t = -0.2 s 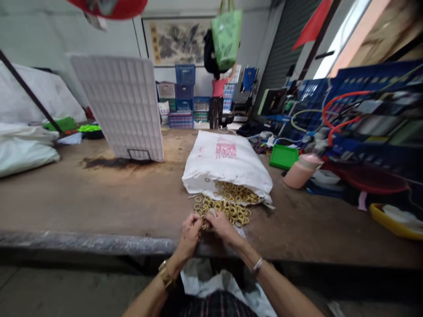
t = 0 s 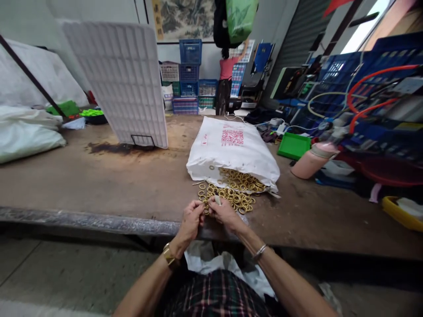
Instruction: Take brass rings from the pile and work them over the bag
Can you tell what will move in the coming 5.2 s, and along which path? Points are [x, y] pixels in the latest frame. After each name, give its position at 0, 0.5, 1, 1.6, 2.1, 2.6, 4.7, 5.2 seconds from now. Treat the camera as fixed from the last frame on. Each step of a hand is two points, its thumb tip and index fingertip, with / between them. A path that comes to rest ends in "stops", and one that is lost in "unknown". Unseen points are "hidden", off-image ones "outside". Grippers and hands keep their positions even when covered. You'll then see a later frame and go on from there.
small white-handled trimming knife: [217, 200] [213, 204] [216, 200] [215, 203] [216, 205] [209, 209] hidden [211, 176]
right hand: [208, 202]/[209, 206] [209, 205]/[208, 208] [207, 201]/[209, 210] [206, 203]/[209, 209] [211, 205]/[210, 210] [214, 213]/[210, 211] unknown

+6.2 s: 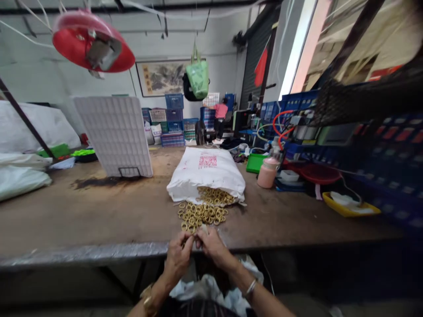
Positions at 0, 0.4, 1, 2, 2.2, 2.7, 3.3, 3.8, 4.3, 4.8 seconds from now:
small white-handled trimming knife: [204, 229] [203, 233] [202, 237] [197, 245] [202, 238] [190, 227] [182, 226] [195, 228] [197, 230] [196, 231]
handful of brass rings: [194, 236] [193, 241] [193, 244] [191, 241] [195, 244] [200, 271] hidden hidden hidden hidden
left hand: [194, 237]/[195, 245] [193, 240]/[195, 241] [194, 241]/[193, 246] [191, 237]/[190, 246] [196, 243]/[195, 254] [203, 259]/[206, 260] [205, 262]/[208, 266] [186, 233]/[186, 234] [188, 234]/[189, 238] [188, 234]/[190, 240]
right hand: [197, 229]/[197, 239] [195, 234]/[197, 241] [194, 237]/[197, 243] [199, 248]/[194, 248] [205, 243]/[201, 243] [193, 231]/[190, 227] [185, 229]/[184, 224] [189, 226]/[188, 232] [190, 230]/[192, 240] [190, 232]/[192, 240]

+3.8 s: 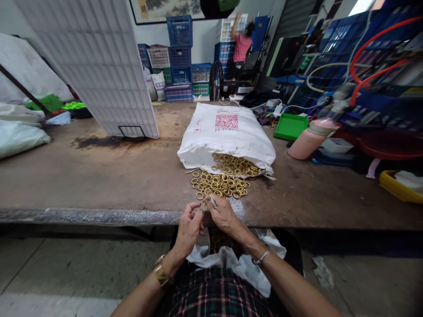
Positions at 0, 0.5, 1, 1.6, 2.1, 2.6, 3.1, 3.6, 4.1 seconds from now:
small white-handled trimming knife: [213, 203] [216, 206] [214, 207] [210, 213] [208, 214] [199, 199] [198, 196] [210, 198] [211, 204]
handful of brass rings: [204, 207] [206, 212] [206, 212] [205, 213] [202, 214] [192, 224] [183, 224] [189, 210] [200, 208]
left hand: [203, 209]/[202, 207] [206, 210]/[206, 213] [207, 211]/[207, 216] [206, 209]/[206, 213] [204, 213]/[203, 220] [194, 215]/[194, 219] [185, 211]/[186, 216] [191, 205]/[190, 207] [201, 205]/[200, 210]
right hand: [207, 200]/[205, 206] [208, 205]/[210, 215] [207, 207]/[209, 215] [214, 217]/[208, 218] [215, 216]/[209, 212] [203, 200]/[202, 197] [203, 199]/[201, 196] [205, 199]/[206, 205] [201, 205]/[203, 212]

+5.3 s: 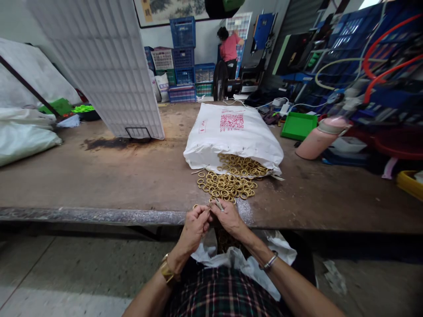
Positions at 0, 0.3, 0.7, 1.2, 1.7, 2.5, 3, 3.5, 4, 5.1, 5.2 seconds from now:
small white-handled trimming knife: [219, 205] [218, 205] [212, 210] [211, 208] [212, 212] [217, 209] [215, 205] [219, 205] [211, 216] [197, 206] [197, 206]
handful of brass rings: [209, 210] [209, 210] [207, 210] [206, 210] [207, 213] [206, 212] [207, 214] [207, 213] [205, 215] [179, 238] [180, 238]
left hand: [211, 209]/[210, 214] [211, 210]/[209, 218] [208, 207]/[207, 214] [207, 208]/[206, 217] [207, 208]/[206, 215] [208, 212]/[207, 219] [207, 213]/[206, 219] [206, 213]/[205, 220] [205, 212]/[204, 219] [182, 224]/[184, 225] [182, 223]/[183, 227]
right hand: [210, 204]/[212, 212] [211, 203]/[213, 212] [216, 213]/[211, 215] [218, 213]/[212, 212] [217, 216]/[209, 213] [207, 205]/[207, 210] [207, 205]/[210, 215] [211, 205]/[211, 214] [217, 221]/[209, 218] [197, 208]/[199, 204] [199, 208]/[200, 205]

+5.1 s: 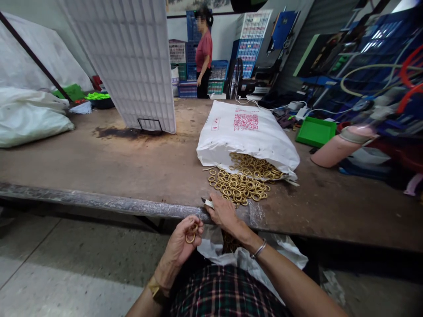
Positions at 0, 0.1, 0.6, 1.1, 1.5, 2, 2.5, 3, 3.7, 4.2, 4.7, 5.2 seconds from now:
small white-handled trimming knife: [208, 203] [208, 202] [224, 212] [226, 209] [229, 203] [223, 213] [223, 210] [237, 192] [231, 199] [225, 205] [230, 200] [227, 199]
handful of brass rings: [192, 232] [192, 232] [213, 215] [216, 215] [219, 212] [218, 213] [218, 214] [209, 229] [210, 223] [219, 206] stops
left hand: [195, 219]/[197, 220] [195, 218]/[196, 222] [213, 212]/[213, 217] [217, 211]/[217, 217] [221, 210]/[218, 217] [219, 210]/[216, 217] [220, 216]/[216, 223] [216, 213]/[216, 219] [216, 207]/[215, 208] [220, 200]/[219, 204] stops
right hand: [208, 205]/[209, 201] [210, 205]/[211, 202] [216, 209]/[218, 213] [218, 208]/[222, 216] [221, 207]/[220, 212] [225, 216]/[221, 217] [231, 216]/[225, 212] [238, 194]/[238, 191] [233, 200]/[228, 197] [225, 206]/[220, 203] [223, 197]/[221, 202] [219, 198]/[221, 205]

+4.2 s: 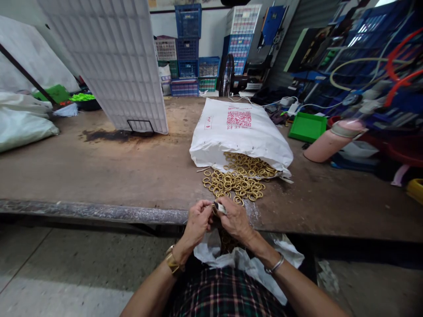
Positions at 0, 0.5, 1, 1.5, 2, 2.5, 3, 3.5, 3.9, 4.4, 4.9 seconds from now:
small white-handled trimming knife: [220, 208] [225, 202] [222, 202] [220, 200] [220, 202] [217, 209] [219, 201] [217, 199] [220, 201] [219, 203] [215, 204]
handful of brass rings: [213, 210] [213, 208] [211, 210] [209, 210] [211, 212] [214, 210] [213, 209] [202, 216] [207, 209] [206, 209] [201, 215]
left hand: [214, 204]/[213, 207] [211, 203]/[210, 206] [212, 205]/[212, 207] [210, 205]/[209, 208] [211, 208]/[209, 212] [214, 206]/[212, 208] [213, 207]/[210, 211] [203, 202]/[205, 207] [207, 203]/[203, 206] [206, 203]/[205, 205] [203, 203]/[202, 205]
right hand: [220, 209]/[215, 206] [217, 200]/[216, 205] [213, 201]/[216, 209] [211, 201]/[214, 208] [212, 202]/[214, 209] [224, 212]/[219, 210] [222, 206]/[217, 203] [211, 200]/[211, 207] [211, 202]/[210, 206] stops

